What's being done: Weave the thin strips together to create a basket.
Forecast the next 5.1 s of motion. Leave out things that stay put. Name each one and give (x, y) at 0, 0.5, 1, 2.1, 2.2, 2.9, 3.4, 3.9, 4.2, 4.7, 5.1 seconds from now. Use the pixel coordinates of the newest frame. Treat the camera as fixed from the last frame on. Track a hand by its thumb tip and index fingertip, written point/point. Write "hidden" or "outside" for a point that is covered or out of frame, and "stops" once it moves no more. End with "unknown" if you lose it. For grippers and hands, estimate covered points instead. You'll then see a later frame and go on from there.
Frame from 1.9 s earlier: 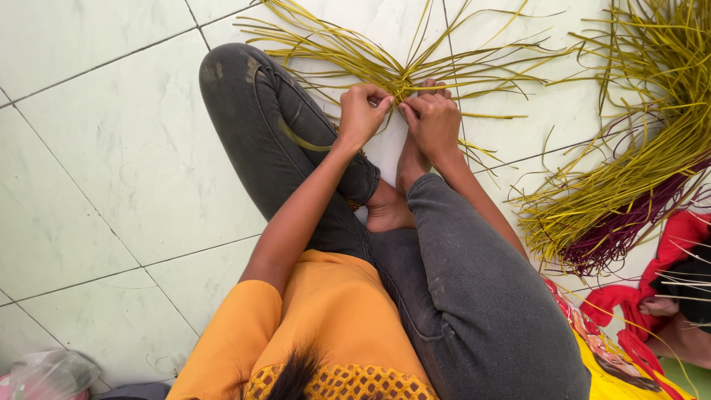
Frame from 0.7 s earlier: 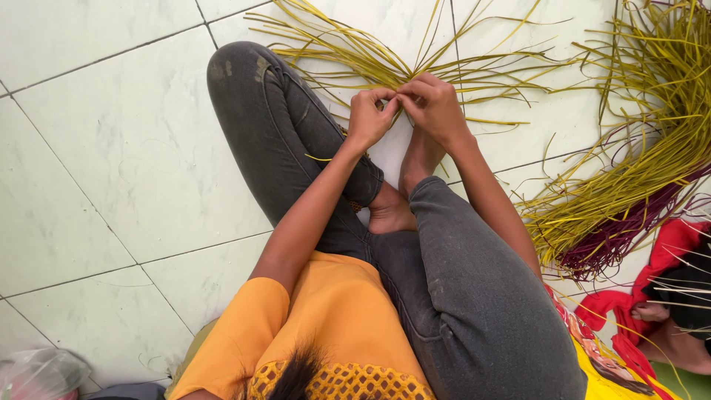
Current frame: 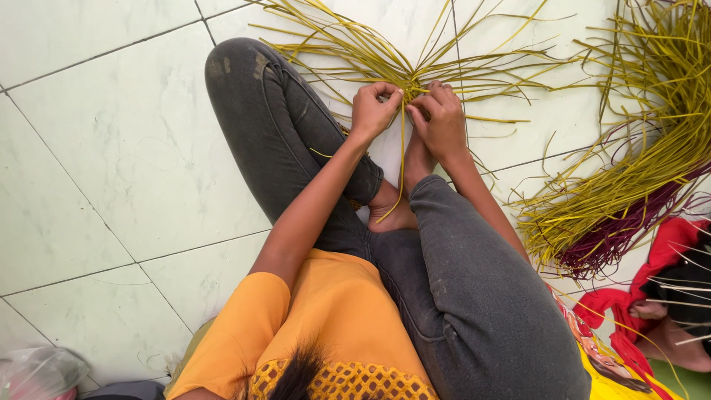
right hand: (409, 104)/(415, 102) (416, 103)/(418, 100) (408, 104)/(408, 102) (410, 93)/(413, 93) (412, 96)/(415, 96) (416, 100)/(421, 102) (415, 92)/(418, 96) (407, 80)/(406, 83) (418, 90)/(422, 93) (420, 99)/(421, 99) (417, 90)/(419, 95)

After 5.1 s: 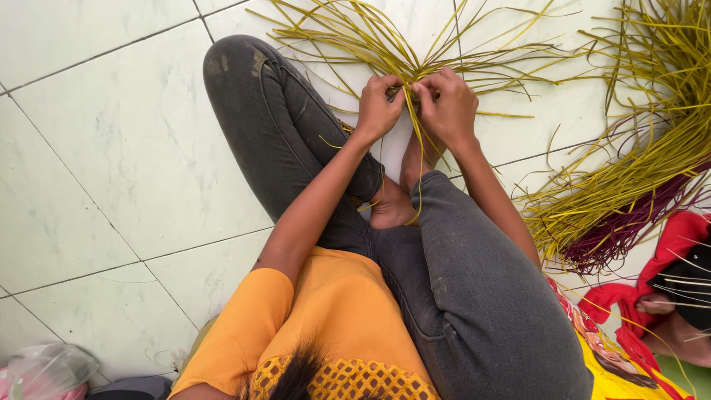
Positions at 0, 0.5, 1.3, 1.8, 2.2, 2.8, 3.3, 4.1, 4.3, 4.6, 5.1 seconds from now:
right hand: (415, 84)/(418, 90) (427, 90)/(429, 93) (443, 113)/(425, 117) (409, 88)/(412, 74) (414, 85)/(420, 87) (421, 80)/(417, 59) (413, 96)/(411, 84) (415, 92)/(407, 88) (410, 77)/(410, 72) (408, 71)/(412, 73) (414, 71)/(409, 73)

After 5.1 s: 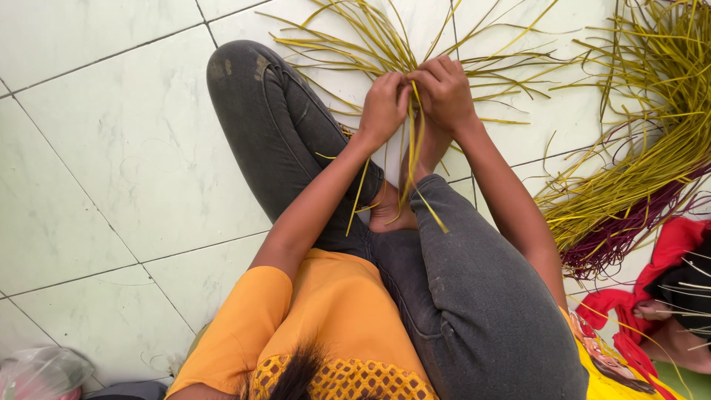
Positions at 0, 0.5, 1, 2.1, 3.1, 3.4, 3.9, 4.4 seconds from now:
partly woven yellow-green strip basket base: (408, 77) (409, 81) (413, 82) (421, 75) (466, 13) (482, 16) (459, 52) (462, 50)
left hand: (407, 88)/(405, 88) (407, 89)/(399, 97) (409, 87)/(408, 91) (422, 82)/(413, 93) outside/(443, 13) (463, 73)/(445, 68) (419, 86)/(415, 92) (427, 22)/outside
right hand: (415, 77)/(409, 79) (411, 85)/(411, 81) (419, 93)/(408, 93) (422, 91)/(431, 91) (469, 30)/(477, 27) (509, 35)/(502, 26) (480, 74)/(476, 62) (483, 64)/(476, 47)

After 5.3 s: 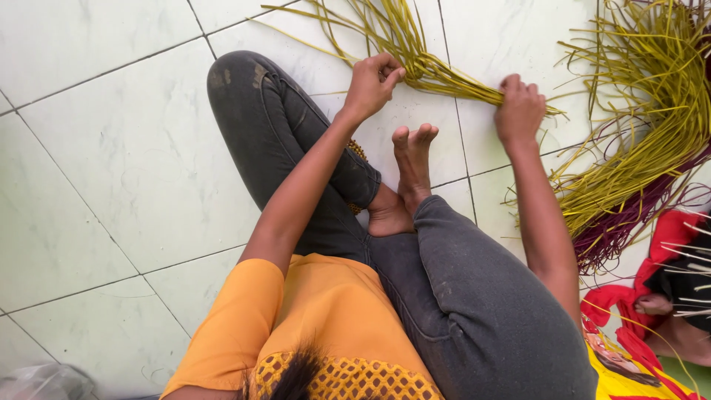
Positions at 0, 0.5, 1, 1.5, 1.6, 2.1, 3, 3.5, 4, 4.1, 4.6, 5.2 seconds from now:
partly woven yellow-green strip basket base: (422, 70) (424, 77) (413, 92) (406, 92) (408, 90) (408, 89) (408, 89) (407, 88) (407, 87) (407, 89) (406, 93) (397, 92)
left hand: (405, 69)/(401, 78) (414, 78)/(406, 87) (402, 93)/(396, 99) (397, 90)/(395, 92) (396, 89)/(396, 92) (396, 89)/(397, 91) (409, 89)/(398, 97) (408, 91)/(399, 94) (409, 87)/(402, 91) (412, 83)/(392, 94) (404, 98)/(389, 96) (396, 97)/(395, 90)
right hand: (510, 99)/(501, 89) (414, 99)/(440, 99) (415, 115)/(432, 124) (410, 89)/(412, 90) (400, 100)/(406, 100) (399, 100)/(405, 104) (412, 97)/(414, 99) (416, 93)/(412, 86) (415, 99)/(415, 102) (405, 107)/(402, 108) (422, 92)/(416, 87) (400, 98)/(399, 91)

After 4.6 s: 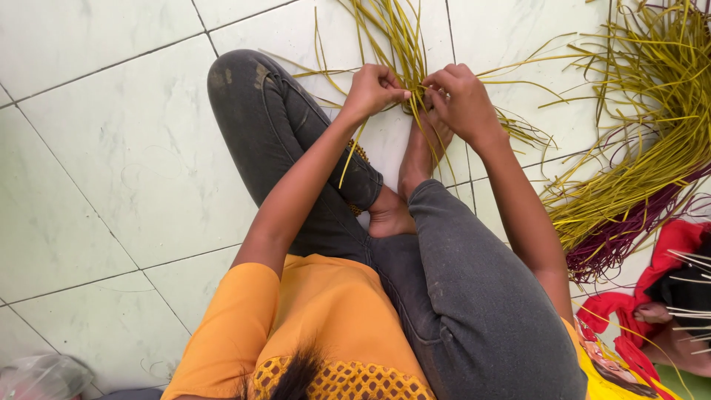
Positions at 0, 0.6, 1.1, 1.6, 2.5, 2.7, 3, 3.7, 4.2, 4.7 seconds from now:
left hand: (413, 96)/(398, 94) (405, 94)/(404, 87) (405, 90)/(407, 87) (406, 92)/(403, 97) (408, 89)/(409, 94) (409, 88)/(412, 92) (408, 87)/(406, 95) (408, 88)/(405, 100) (411, 88)/(405, 91) (409, 89)/(415, 90)
right hand: (432, 90)/(426, 86) (409, 96)/(408, 88) (411, 98)/(406, 94) (410, 84)/(412, 81) (411, 82)/(415, 82) (412, 85)/(416, 87) (413, 81)/(414, 79) (411, 87)/(420, 90) (415, 81)/(414, 84) (417, 85)/(420, 85)

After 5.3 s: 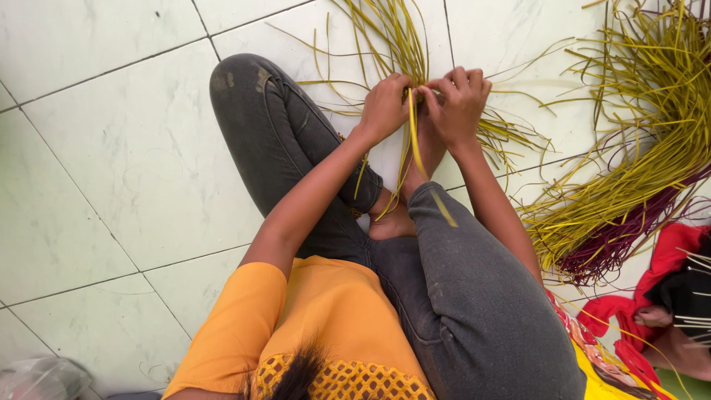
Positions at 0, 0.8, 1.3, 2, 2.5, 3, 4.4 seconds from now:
right hand: (421, 85)/(429, 88) (418, 99)/(420, 91) (414, 108)/(415, 104) (429, 105)/(430, 90) (414, 82)/(415, 84) (414, 103)/(411, 96) (420, 81)/(422, 75)

